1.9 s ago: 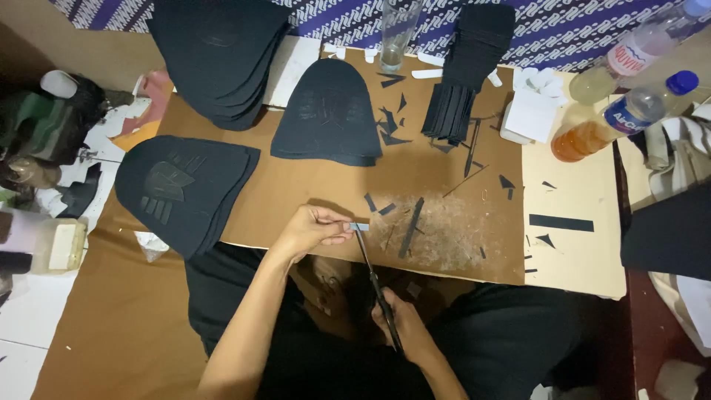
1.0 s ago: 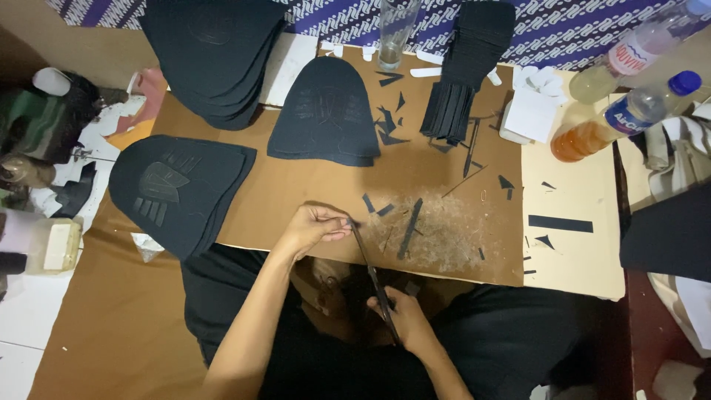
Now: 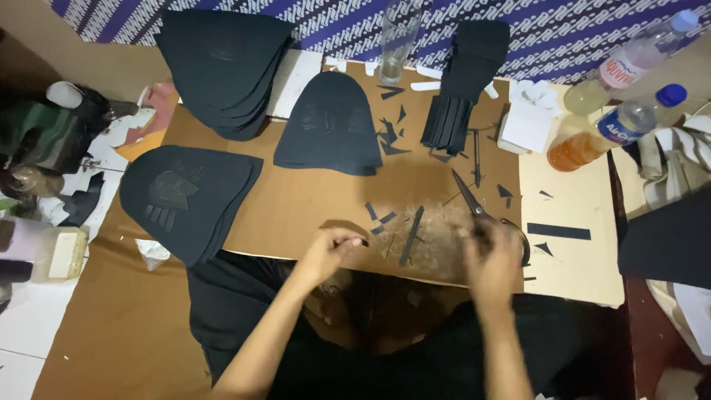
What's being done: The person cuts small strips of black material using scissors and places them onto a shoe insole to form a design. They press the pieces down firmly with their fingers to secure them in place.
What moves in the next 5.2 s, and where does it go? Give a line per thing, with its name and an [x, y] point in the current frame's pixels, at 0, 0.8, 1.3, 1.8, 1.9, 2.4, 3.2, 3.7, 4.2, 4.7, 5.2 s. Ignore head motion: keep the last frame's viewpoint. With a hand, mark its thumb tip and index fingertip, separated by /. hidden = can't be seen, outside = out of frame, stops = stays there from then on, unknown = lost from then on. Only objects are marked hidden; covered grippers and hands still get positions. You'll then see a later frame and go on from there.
black insole panel with emblem: [331, 123] [336, 122] [322, 115] [322, 135] [321, 134] [314, 127] [329, 248] [323, 243] stops
tiny black strip: [363, 242] [369, 259] [392, 273] [393, 260] [380, 259] [372, 226] [385, 221] [354, 239] stops
left hand: [361, 240]/[365, 237] [313, 136]/[283, 127] [303, 121]/[293, 112] [307, 143]/[279, 137] [307, 142]/[281, 144] [315, 115]/[301, 110] [307, 252]/[290, 238] [342, 260]/[344, 243] [341, 261]/[345, 241] [341, 264]/[350, 237] [343, 268]/[349, 239]
right hand: [461, 234]/[481, 226] [372, 265]/[372, 262] [397, 279]/[399, 276] [396, 268]/[399, 262] [383, 263]/[385, 261] [377, 231]/[377, 233] [383, 228]/[390, 226] [359, 244]/[359, 238] [357, 239]/[361, 235] [357, 238]/[361, 234] [357, 237]/[368, 240]

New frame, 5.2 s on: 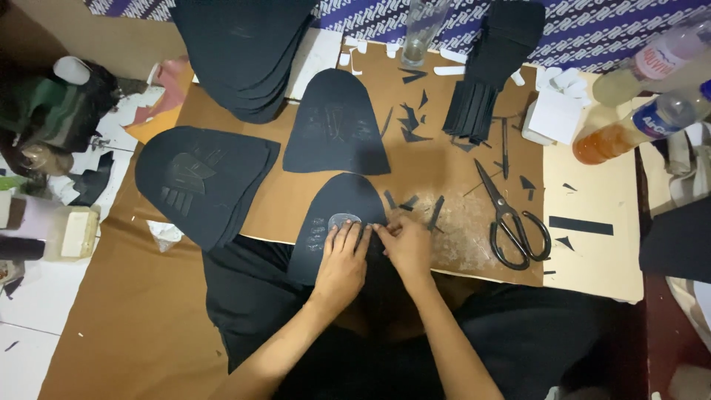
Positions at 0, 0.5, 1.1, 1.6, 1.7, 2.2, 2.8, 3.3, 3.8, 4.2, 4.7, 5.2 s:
small black strip: hidden hidden [424, 204] [383, 230] [385, 234] [377, 261] [378, 249] [372, 237] [370, 234] stops
left hand: [361, 257]/[368, 228] [367, 257]/[373, 226] [378, 256]/[378, 227] [374, 234]/[375, 224] [381, 238]/[381, 230] [365, 262]/[374, 262] [362, 250]/[362, 237] [362, 250]/[366, 240] [360, 252]/[366, 239] [362, 255]/[371, 238] stops
right hand: [377, 226]/[387, 230] [383, 228]/[391, 228] [414, 200]/[420, 197] [394, 233]/[396, 231] [392, 236]/[393, 234] [383, 259]/[381, 257] [379, 248]/[381, 242] [374, 243]/[375, 236] [375, 241]/[379, 234] [377, 239]/[380, 236] [376, 238]/[381, 235] [390, 235]/[397, 240]

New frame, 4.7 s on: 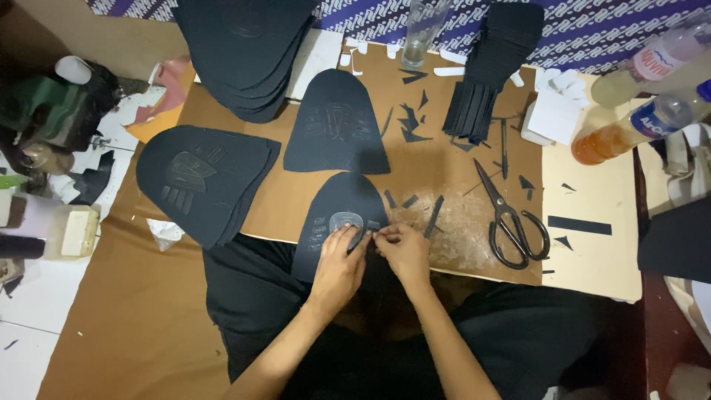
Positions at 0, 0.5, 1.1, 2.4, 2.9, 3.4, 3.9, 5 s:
small black strip: [410, 201] [410, 201] [410, 201] [396, 242] [368, 262] [372, 236] stops
left hand: [363, 253]/[371, 234] [362, 255]/[372, 234] [364, 252]/[373, 233] [370, 252]/[368, 241] [360, 256]/[362, 256] [358, 248]/[364, 241] [359, 250]/[365, 241] [362, 256]/[368, 236]
right hand: [376, 237]/[380, 234] [390, 234]/[396, 238] [378, 233]/[389, 243] [392, 250]/[392, 230] [373, 268]/[374, 258] [379, 243]/[381, 237] [379, 239]/[379, 234] [381, 238]/[389, 240]

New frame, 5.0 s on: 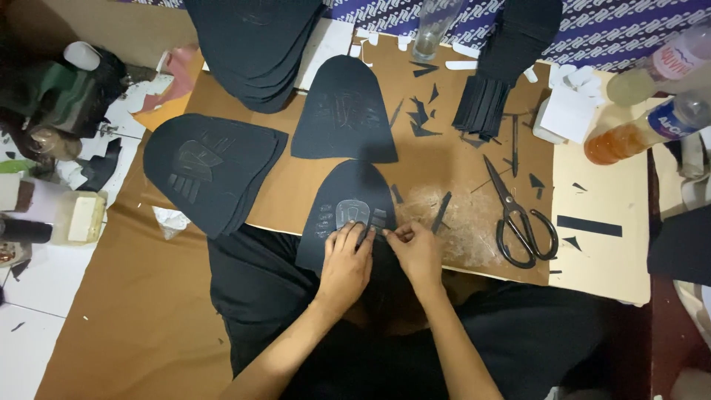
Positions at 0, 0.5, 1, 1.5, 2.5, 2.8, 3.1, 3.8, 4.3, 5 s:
black insole panel with emblem: [351, 217] [351, 217] [351, 217] [362, 224] [358, 197] stops
tiny black strip: [379, 212] [379, 212] [379, 212] [388, 216] [384, 190] stops
small black strip: [379, 221] [379, 221] [379, 221] [387, 225] [384, 199] stops
small black strip: [378, 230] [378, 231] [379, 231] [386, 234] [384, 213] [384, 207] stops
small black strip: [398, 193] [398, 193] [397, 190] [412, 204] [412, 223] [388, 219] stops
left hand: [368, 250]/[373, 231] [367, 248]/[373, 229] [370, 240]/[371, 218] [350, 219]/[331, 211] [390, 228]/[393, 210] [362, 229]/[371, 220] [370, 233]/[374, 222] [367, 241]/[379, 217] [368, 244]/[384, 218] [368, 243]/[388, 221]
right hand: [387, 233]/[395, 235] [388, 233]/[401, 240] [403, 193]/[397, 188] [417, 210]/[425, 206] [418, 228]/[420, 223] [396, 227]/[398, 222] [391, 222]/[393, 217] [389, 220]/[393, 215] [402, 224]/[405, 222] [401, 239]/[393, 219]

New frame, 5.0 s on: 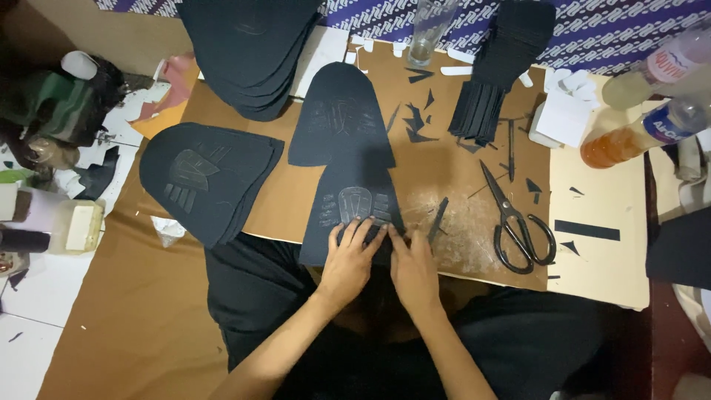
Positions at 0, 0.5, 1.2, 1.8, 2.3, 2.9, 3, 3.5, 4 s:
left hand: [365, 251]/[385, 229] [365, 246]/[367, 228] [368, 245]/[376, 215] [369, 217]/[379, 200] [374, 218]/[378, 202] [369, 221]/[365, 184] [357, 213]/[357, 183] [334, 204]/[338, 185] [337, 204]/[339, 185]
right hand: [398, 247]/[390, 227] [380, 251]/[370, 225] [383, 256]/[379, 232] [367, 248]/[379, 216] [368, 244]/[381, 203] [396, 210]/[401, 187] [397, 187]/[413, 160] [348, 177]/[381, 147] [356, 182]/[384, 149]

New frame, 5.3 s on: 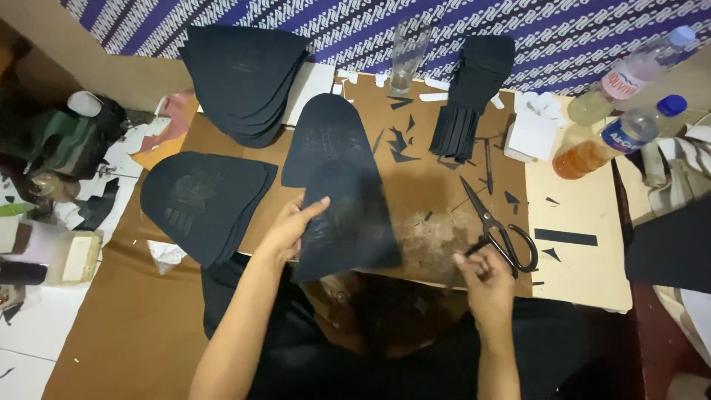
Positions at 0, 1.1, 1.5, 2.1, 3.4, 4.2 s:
black scissors: [491, 223] [491, 223] [491, 223] [492, 228] [480, 254] [440, 306]
black insole panel with emblem: [345, 220] [373, 202] stops
long black strip: [475, 247] [409, 290] [383, 264] [372, 258] [457, 259] [473, 227]
left hand: [330, 197]/[328, 197] [401, 281]/[403, 284] [361, 250]/[362, 239] [365, 251]/[376, 235] [423, 281]/[435, 262] [434, 250]/[450, 241]
right hand: [458, 259]/[465, 251] [406, 293]/[405, 289] [407, 325]/[394, 320] [496, 254]/[515, 239] [440, 255]/[462, 257] [431, 329]/[429, 342]

